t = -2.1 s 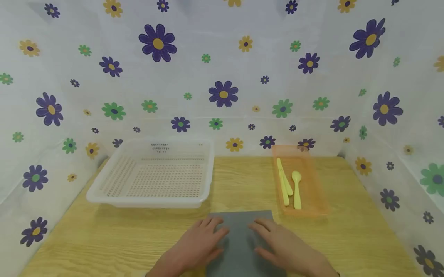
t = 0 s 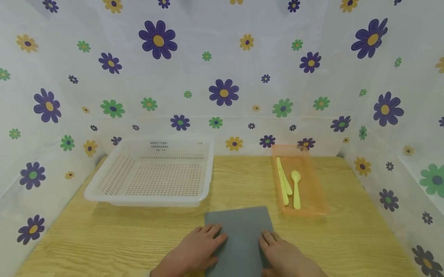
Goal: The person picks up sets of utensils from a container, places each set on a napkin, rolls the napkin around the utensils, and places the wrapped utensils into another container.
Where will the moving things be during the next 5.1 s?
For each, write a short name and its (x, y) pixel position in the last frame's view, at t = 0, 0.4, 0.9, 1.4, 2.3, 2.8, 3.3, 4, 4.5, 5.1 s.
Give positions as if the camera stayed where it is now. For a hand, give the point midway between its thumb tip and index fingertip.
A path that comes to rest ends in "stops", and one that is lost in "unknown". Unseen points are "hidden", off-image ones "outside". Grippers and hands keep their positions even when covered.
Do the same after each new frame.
right hand: (251, 248) (252, 245) (252, 241) (249, 240) (249, 230) (245, 230) (246, 228) stops

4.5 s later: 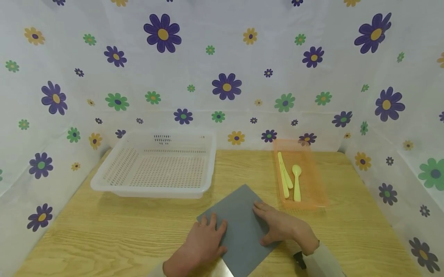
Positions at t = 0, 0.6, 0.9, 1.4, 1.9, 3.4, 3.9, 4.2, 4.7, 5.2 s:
left hand: (219, 229) (219, 230) (220, 231) (220, 232) (221, 232) (218, 228) (225, 217) (247, 196) (262, 184) (270, 184)
right hand: (248, 218) (249, 218) (250, 219) (250, 218) (250, 218) (269, 177) (276, 171) (276, 170) (276, 176) (275, 178)

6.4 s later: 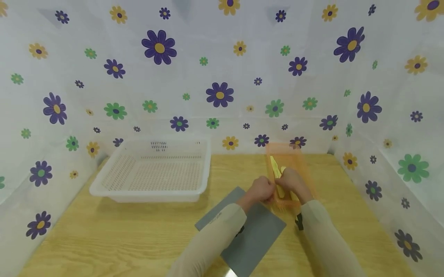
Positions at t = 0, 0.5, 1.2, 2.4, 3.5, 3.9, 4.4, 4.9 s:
yellow plastic fork: (278, 179) (279, 173) (272, 160) (248, 173) (241, 188) (237, 193) (233, 195) (230, 195)
left hand: (262, 187) (261, 189) (256, 182) (226, 184) (211, 224) stops
right hand: (269, 179) (270, 176) (263, 165) (240, 176) (230, 192) (229, 197) (228, 197) (224, 197)

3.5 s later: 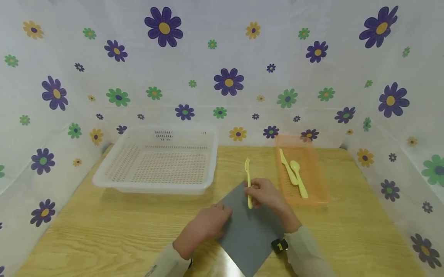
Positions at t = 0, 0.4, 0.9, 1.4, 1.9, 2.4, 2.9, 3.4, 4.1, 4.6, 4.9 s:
yellow plastic fork: (248, 184) (244, 189) (240, 191) (237, 190) stops
left hand: (217, 218) (217, 218) (215, 221) (215, 221) (216, 221) (215, 221) (217, 222) (217, 221) (216, 221) (217, 221) (227, 219)
right hand: (237, 187) (236, 192) (235, 191) (231, 192) (231, 194) (231, 194) (233, 194) (232, 194) (231, 194) (234, 196) (236, 196)

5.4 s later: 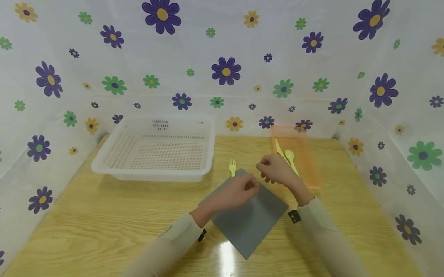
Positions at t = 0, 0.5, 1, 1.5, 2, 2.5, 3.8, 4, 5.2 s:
yellow plastic spoon: (293, 165) (293, 165) (293, 165) (294, 171) (295, 169) (296, 171) (299, 168) (304, 165) (305, 168)
left hand: (249, 187) (264, 179) (272, 169) (273, 169) (272, 171) (270, 174) (275, 182) (276, 181) (270, 181)
right hand: (249, 167) (266, 159) (285, 156) (287, 166) (283, 169) (282, 170) (286, 167) (286, 162) (287, 157)

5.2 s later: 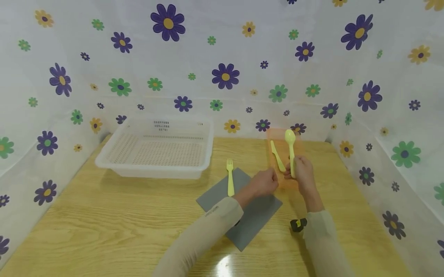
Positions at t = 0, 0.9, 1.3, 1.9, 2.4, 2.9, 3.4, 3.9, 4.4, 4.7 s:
yellow plastic spoon: (291, 154) (266, 158) (265, 158) (251, 168) (248, 175) (249, 178) (253, 177) (250, 178) (250, 182) (249, 182)
left hand: (266, 179) (224, 191) (217, 202) (213, 210) (216, 210) stops
right hand: (281, 156) (260, 160) (256, 163) (241, 170) (240, 174) (242, 174) (243, 174) (241, 176) (239, 180) (238, 180)

